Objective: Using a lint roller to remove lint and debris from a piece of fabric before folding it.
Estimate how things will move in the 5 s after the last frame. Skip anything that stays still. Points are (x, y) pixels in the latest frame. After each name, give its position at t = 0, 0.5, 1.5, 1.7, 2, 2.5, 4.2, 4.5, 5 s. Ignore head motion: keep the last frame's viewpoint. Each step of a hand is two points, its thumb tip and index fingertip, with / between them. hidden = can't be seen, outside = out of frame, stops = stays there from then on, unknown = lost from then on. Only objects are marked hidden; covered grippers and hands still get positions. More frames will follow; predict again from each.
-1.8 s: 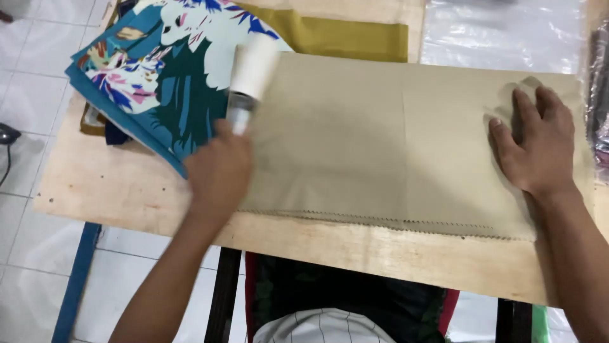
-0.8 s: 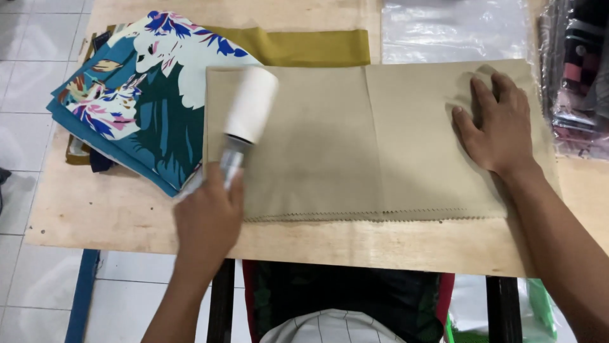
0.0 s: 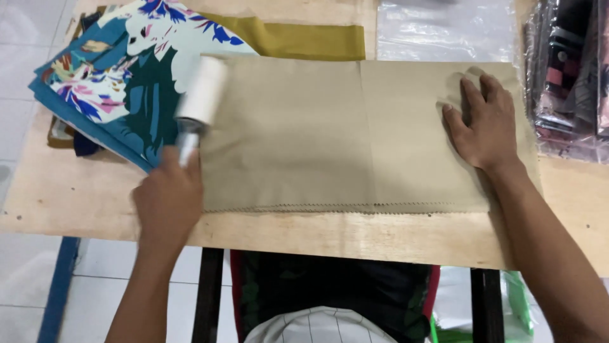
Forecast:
white lint roller: (196, 111) (237, 126) (223, 127) (194, 123) (243, 129) (222, 126) (202, 112) (229, 100) (193, 86)
left hand: (196, 155)/(177, 163) (232, 169)/(209, 174) (221, 166)/(202, 178) (196, 163)/(180, 179) (235, 168)/(216, 176) (218, 162)/(204, 175) (218, 137)/(213, 153) (231, 134)/(216, 142) (206, 122)/(189, 137)
right hand: (447, 107)/(461, 80) (454, 110)/(473, 80) (466, 116)/(475, 102) (472, 116)/(478, 101) (469, 113)/(479, 94) (467, 111)/(478, 89) (451, 87)/(455, 74) (452, 90)/(457, 76) (450, 100)/(457, 81)

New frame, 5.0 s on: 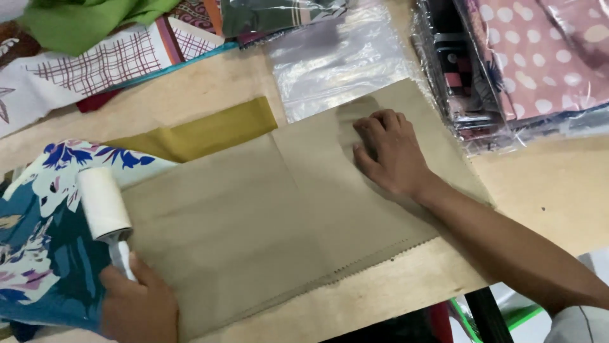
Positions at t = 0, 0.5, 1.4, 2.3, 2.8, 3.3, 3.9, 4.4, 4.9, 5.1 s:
white lint roller: (110, 226) (86, 240) (368, 119) (320, 153) (382, 102) (391, 107) (358, 127) (345, 146) (384, 103) (329, 162)
left hand: (135, 255)/(125, 276) (114, 271)/(107, 299) (272, 177)/(255, 146) (265, 172)/(237, 140) stops
right hand: (357, 147)/(358, 125) (357, 149)/(358, 128) (371, 146)/(376, 149) (339, 174)/(345, 157) (390, 135)/(406, 126) (398, 135)/(413, 123) (374, 148)/(387, 136) (362, 165)/(377, 156) (387, 131)/(405, 138) (352, 182)/(365, 168)

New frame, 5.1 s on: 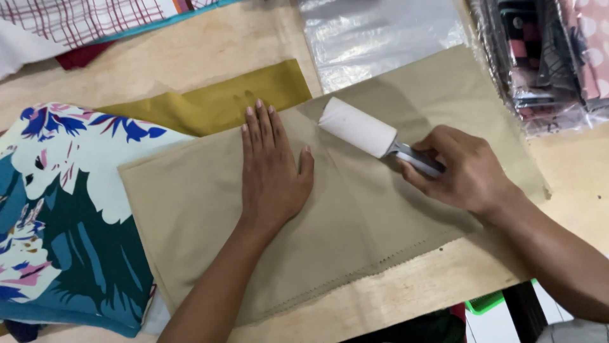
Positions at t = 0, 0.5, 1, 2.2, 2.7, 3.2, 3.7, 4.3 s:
white lint roller: (379, 140) (445, 80) (475, 62) (477, 72) (436, 154) (430, 134) (414, 129) (451, 228)
left hand: (306, 150)/(271, 109) (305, 150)/(271, 108) (305, 150)/(271, 109) (304, 152)/(270, 111) (303, 156)/(267, 116) (305, 157)/(269, 116) (304, 154)/(267, 114) (354, 184)/(323, 139)
right hand: (407, 164)/(423, 148) (449, 116)/(466, 116) (471, 95)/(489, 108) (479, 98)/(498, 110) (444, 180)/(465, 179) (446, 158)/(468, 153) (433, 151)/(456, 155) (460, 257)/(482, 257)

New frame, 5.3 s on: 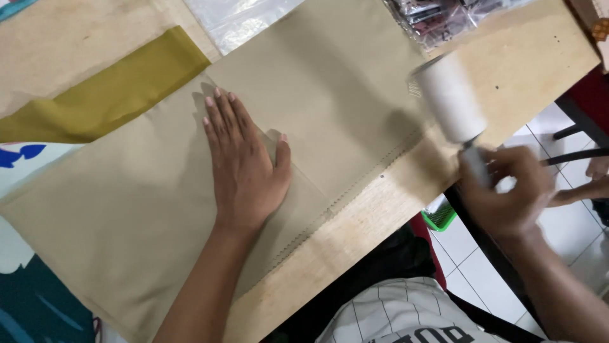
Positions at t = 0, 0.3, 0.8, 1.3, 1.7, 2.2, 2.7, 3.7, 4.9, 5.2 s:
white lint roller: (462, 126) (435, 141) (378, 159) (387, 153) (454, 80) (273, 204) (256, 256) outside outside outside
left hand: (281, 138)/(231, 96) (281, 138)/(231, 96) (281, 138)/(229, 98) (279, 135)/(229, 95) (280, 135)/(224, 95) (322, 211)/(313, 176) (273, 280)/(251, 302) outside (5, 336)/outside outside
right hand: (466, 153)/(484, 158) (444, 166)/(462, 157) (398, 181)/(418, 175) (407, 171)/(426, 168) (452, 110)/(475, 112) (337, 207)/(325, 196) (340, 86)/(330, 78) stops

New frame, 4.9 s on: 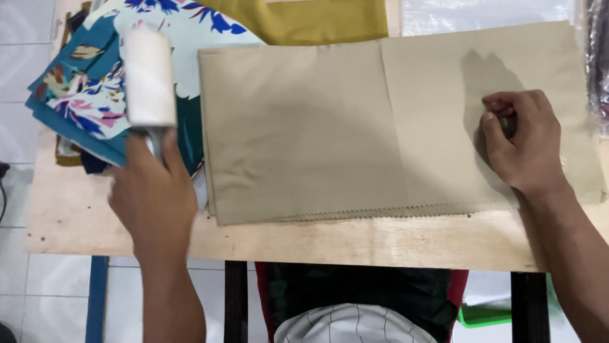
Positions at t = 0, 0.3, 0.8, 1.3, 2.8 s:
white lint roller: (151, 107) (138, 46) (146, 55) (148, 61) (148, 61)
left hand: (169, 132)/(154, 151) (150, 66)/(122, 67) (168, 80)/(124, 72) (301, 105)/(298, 85) (428, 139)/(408, 86)
right hand: (493, 116)/(489, 102) (493, 116)/(489, 102) (495, 116)/(490, 103) (580, 122)/(599, 113) (585, 163)/(608, 192)

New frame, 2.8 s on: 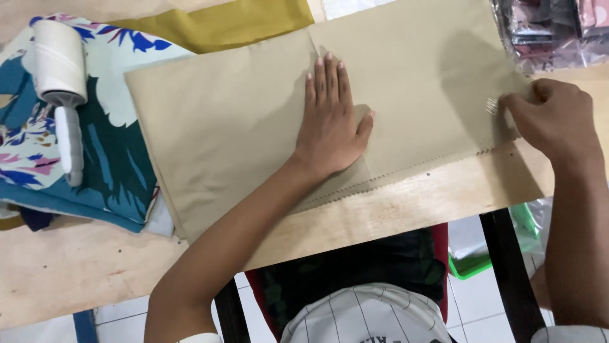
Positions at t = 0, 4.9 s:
beige fabric: (338, 110) outside

